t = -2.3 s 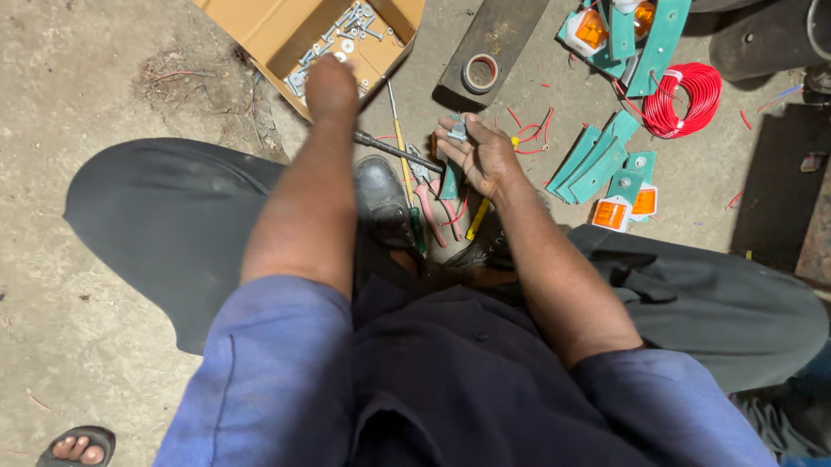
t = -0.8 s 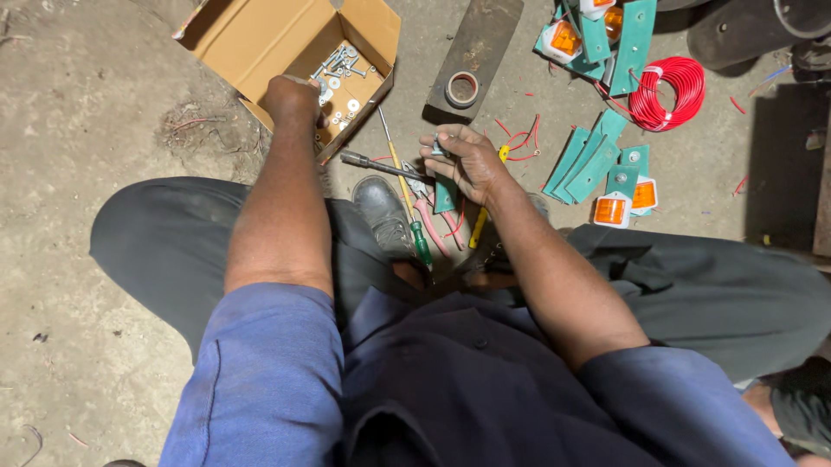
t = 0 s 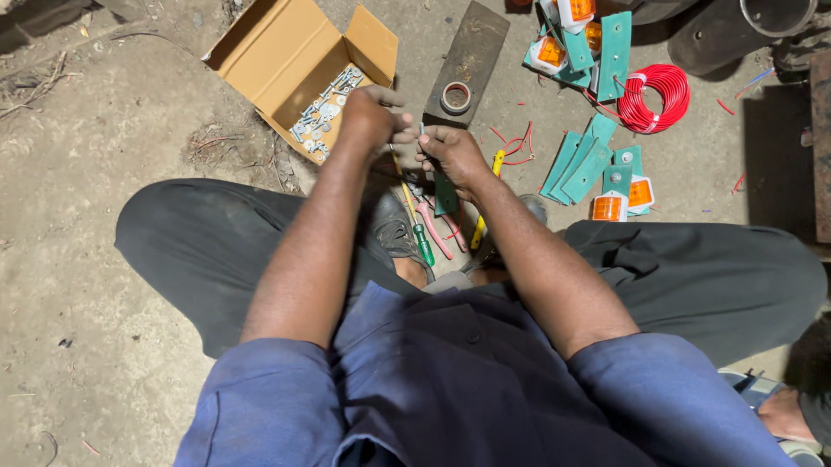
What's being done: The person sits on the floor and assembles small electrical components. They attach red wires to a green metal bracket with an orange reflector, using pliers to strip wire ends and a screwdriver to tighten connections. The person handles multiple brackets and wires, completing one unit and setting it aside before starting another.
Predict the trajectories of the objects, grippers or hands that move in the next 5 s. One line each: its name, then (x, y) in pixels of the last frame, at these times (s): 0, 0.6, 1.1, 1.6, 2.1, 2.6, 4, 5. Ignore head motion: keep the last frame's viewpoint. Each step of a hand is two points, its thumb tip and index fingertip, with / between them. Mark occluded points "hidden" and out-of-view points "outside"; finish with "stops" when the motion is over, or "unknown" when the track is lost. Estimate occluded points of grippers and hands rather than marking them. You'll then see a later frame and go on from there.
green bracket with orange reflector: (445, 193) (445, 193) (445, 193) (445, 193) (445, 193) (445, 193) (445, 193) (452, 137)
steel bolt: (422, 130) (433, 133) (443, 136) (474, 169) (490, 172) (487, 187) (479, 174) (476, 91)
steel bolt: hidden hidden hidden (468, 197) (485, 202) hidden hidden (502, 128)
steel washer: hidden hidden hidden (469, 187) (485, 193) hidden hidden hidden
left hand: (400, 114)/(401, 103) (437, 130)/(423, 134) (424, 120)/(405, 127) (348, 135)/(350, 133) (363, 154)/(361, 149) (341, 143)/(341, 145) (449, 185)/(465, 181) (431, 91)/(447, 109)
right hand: (421, 138)/(412, 138) (433, 147)/(432, 154) (441, 145)/(439, 144) (485, 168)/(467, 174) (502, 172)/(482, 180) (495, 184)/(487, 197) (481, 177)/(478, 176) (495, 92)/(479, 94)

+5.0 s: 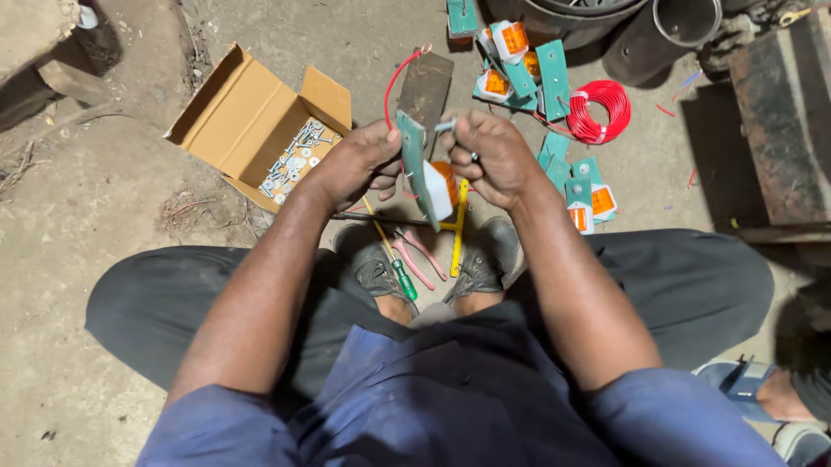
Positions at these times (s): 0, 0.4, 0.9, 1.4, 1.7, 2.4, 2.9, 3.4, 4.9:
green bracket with orange reflector: (426, 175) (431, 220) (435, 233) (464, 209) (458, 189) (487, 219) (464, 244) (465, 227) (400, 185)
steel bolt: (444, 126) (428, 176) (469, 175) (525, 169) (536, 152) (542, 171) (494, 206) (502, 181) (422, 153)
steel bolt: (474, 157) hidden hidden hidden hidden hidden hidden hidden (475, 182)
left hand: (401, 131)/(418, 146) (411, 165)/(420, 182) (451, 188)/(456, 200) (399, 102)/(408, 122) (334, 85)/(346, 121) (421, 134)/(424, 124) (455, 146)/(457, 141) (474, 181)/(472, 180) (420, 176)/(418, 160)
right hand: (462, 124)/(447, 127) (431, 187)/(429, 171) (445, 202)/(453, 169) (529, 179)/(539, 173) (556, 174)/(553, 163) (554, 180)/(555, 169) (512, 205)/(511, 197) (512, 184)/(520, 174) (489, 142)/(466, 136)

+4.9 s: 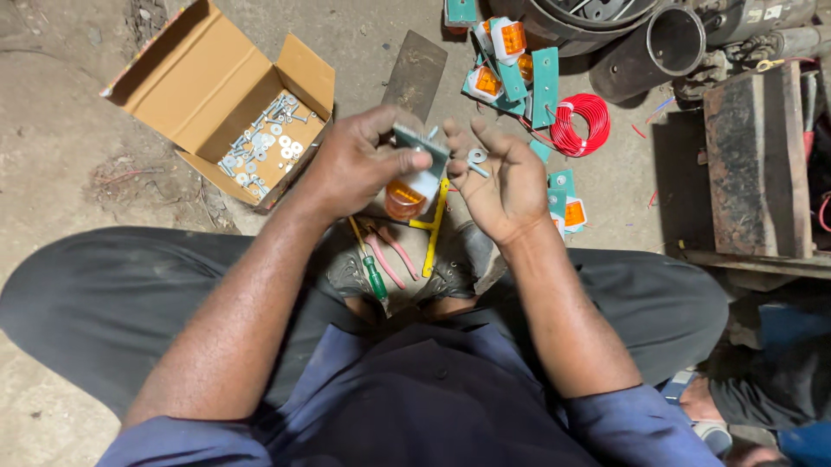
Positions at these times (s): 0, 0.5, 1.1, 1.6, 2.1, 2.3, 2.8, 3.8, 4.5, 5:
green bracket with orange reflector: (415, 169) (415, 184) (431, 179) (420, 178) (427, 172) (426, 177) (416, 174) (364, 118) (380, 199) (387, 208)
steel bolt: (432, 134) (438, 164) (440, 165) (433, 159) (438, 151) (439, 153) hidden hidden (408, 146) (415, 158)
steel bolt: (478, 170) (459, 179) hidden hidden hidden hidden (447, 172) (430, 197) hidden hidden
steel washer: (476, 156) (459, 157) (447, 153) (436, 149) (440, 144) hidden hidden hidden hidden hidden
small steel nut: hidden hidden hidden hidden hidden hidden hidden (426, 167) (420, 144) (418, 158)
left hand: (429, 158)/(427, 140) (430, 193)/(430, 163) (436, 197)/(431, 159) (429, 189)/(426, 157) (436, 180)/(430, 146) (437, 182)/(430, 129) (429, 165)/(419, 123) (375, 118)/(354, 85) (376, 153)/(397, 133) (386, 165)/(404, 129)
right hand: (498, 129)/(474, 120) (483, 130)/(450, 125) (481, 135)/(440, 117) (440, 153)/(434, 124) (455, 143)/(435, 110) (452, 149)/(431, 106) (474, 129)/(449, 121) (424, 169)/(416, 160) (415, 155)/(414, 129) (413, 170)/(423, 152)

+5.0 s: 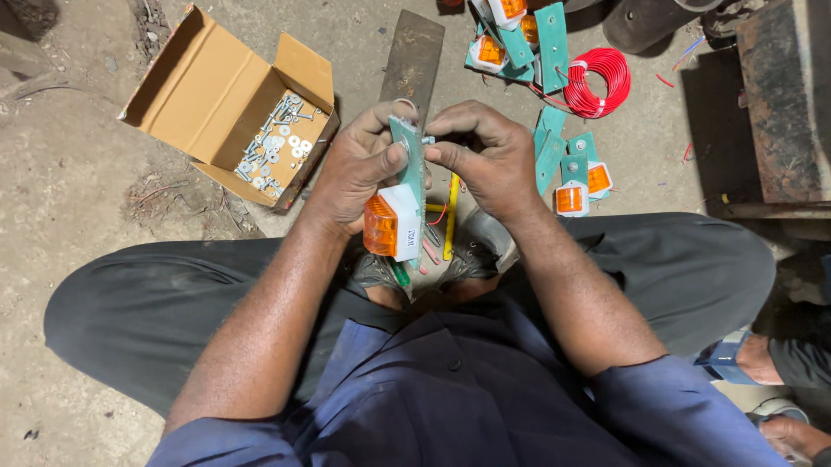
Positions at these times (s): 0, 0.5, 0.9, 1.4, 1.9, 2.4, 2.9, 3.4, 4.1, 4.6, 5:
green bracket with orange reflector: (403, 195) (407, 199) (400, 190) (395, 186) (392, 193) (411, 198) (414, 179) (442, 151) (440, 126) (436, 117) (432, 123)
steel bolt: (426, 140) (438, 149) (427, 138) hidden hidden hidden hidden (475, 98) (478, 100) (478, 95) (467, 107)
small steel nut: (430, 140) (442, 149) (431, 138) hidden hidden hidden hidden (476, 99) (478, 100) (478, 95) (467, 107)
left hand: (396, 151)/(412, 112) (409, 153)/(426, 118) (399, 144)/(415, 107) (393, 136)/(409, 99) (391, 148)/(401, 107) (415, 161)/(423, 117) (429, 160)/(406, 115) (449, 177)/(452, 121) (447, 160)/(426, 109) (424, 137)/(399, 127) (406, 136)/(381, 132)
right hand: (426, 153)/(433, 133) (458, 122)/(443, 153) (484, 107)/(447, 149) (469, 111)/(442, 168) (432, 134)/(406, 142) (456, 110)/(430, 142) (437, 133)/(430, 126) (506, 110)/(488, 103) (479, 106)/(487, 61) (476, 103)/(473, 74) (466, 114)/(468, 93)

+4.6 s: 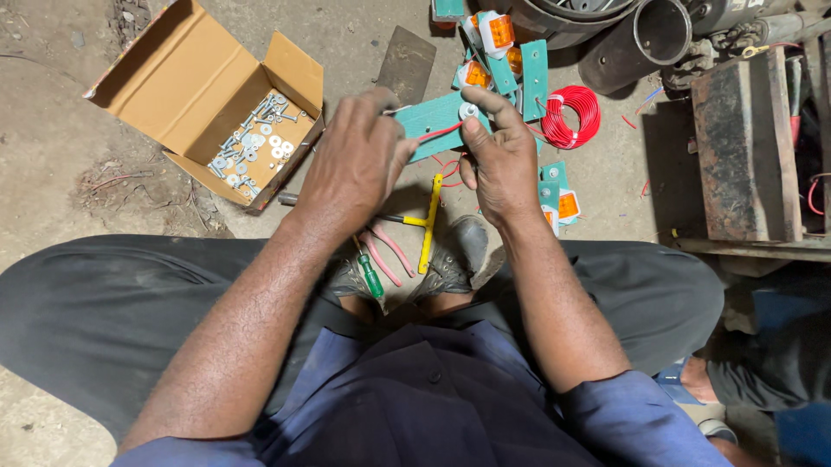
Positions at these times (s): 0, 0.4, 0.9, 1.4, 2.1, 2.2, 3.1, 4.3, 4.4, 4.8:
green bracket with orange reflector: (431, 127) (424, 135) (426, 123) (544, 111) (564, 212) (560, 213) (575, 228) stops
green bracket with orange reflector: (448, 9) (448, 9) (448, 9) (448, 9) (448, 9) (448, 9) (448, 9) (430, 21) (430, 22) (423, 40)
steel bolt: (469, 112) (457, 123) (480, 113) (610, 81) hidden hidden hidden hidden hidden hidden
steel washer: (469, 113) (457, 124) (480, 115) (609, 83) hidden hidden hidden hidden hidden hidden
small steel nut: (469, 112) (457, 123) (480, 113) (610, 81) hidden hidden hidden hidden hidden hidden
left hand: (414, 147)/(390, 134) (394, 144)/(369, 137) (397, 143)/(378, 100) (393, 164)/(352, 49) (203, 191)/(168, 146) (206, 193)/(173, 147) (367, 140)/(363, 130) (209, 215)/(186, 194) (214, 218)/(191, 196) (266, 237)/(250, 211)
right hand: (466, 119)/(465, 91) (455, 129)/(457, 109) (463, 118)/(478, 99) (583, 91)/(611, 70) (566, 210)/(575, 207) (566, 212)/(571, 204) (509, 121)/(508, 96) (434, 53)/(461, 47) (437, 55)/(459, 58) (448, 60)/(449, 62)

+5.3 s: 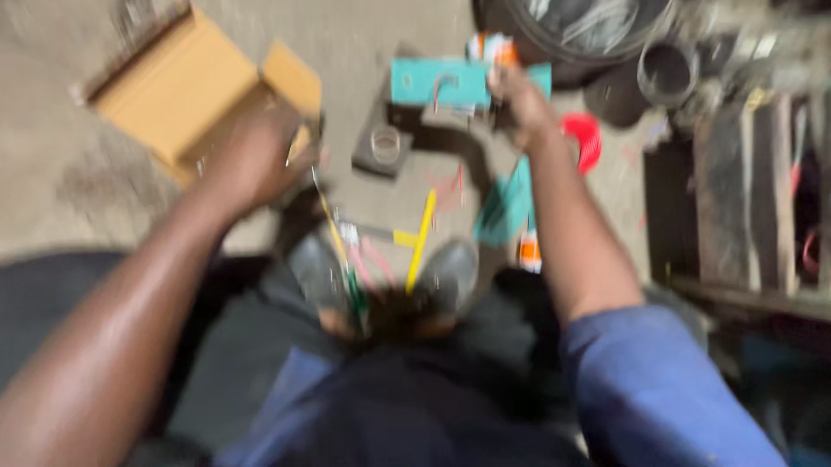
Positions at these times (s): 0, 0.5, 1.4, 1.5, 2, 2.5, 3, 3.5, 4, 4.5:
green bracket with orange reflector: (441, 84) (374, 204) (360, 222) (362, 225) (374, 231) (368, 228) (363, 205) (365, 199) (381, 209) (378, 213)
short red wire: hidden (443, 173) (443, 173) (443, 173) (443, 173) (435, 190) (427, 180) (392, 219) (394, 228) (389, 243)
left hand: (323, 162)/(313, 124) (371, 215)/(353, 204) (357, 234)/(352, 233) (359, 236)/(354, 233) (360, 244)/(353, 234) (353, 240)/(351, 237) (346, 210)/(341, 202) (363, 196)/(361, 190) (383, 189)/(378, 193) (352, 169)/(356, 172)
right hand: (487, 76)/(476, 66) (439, 143)/(435, 148) (410, 224)/(426, 223) (408, 225)/(423, 227) (437, 195)/(436, 190) (459, 178)/(459, 179) (441, 156)/(446, 156) (400, 190)/(403, 197) (398, 215)/(396, 205) (392, 217)/(399, 220)

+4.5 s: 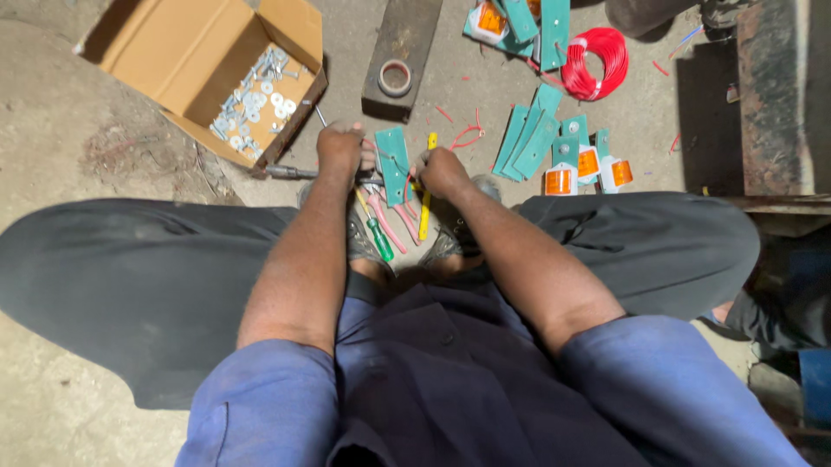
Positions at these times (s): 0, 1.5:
green bracket with orange reflector: (393, 165) (378, 157)
short red wire: (408, 189) (386, 181)
left hand: (362, 122)/(366, 126) (368, 157)/(371, 141)
right hand: (408, 169)/(416, 172) (384, 169)/(387, 172)

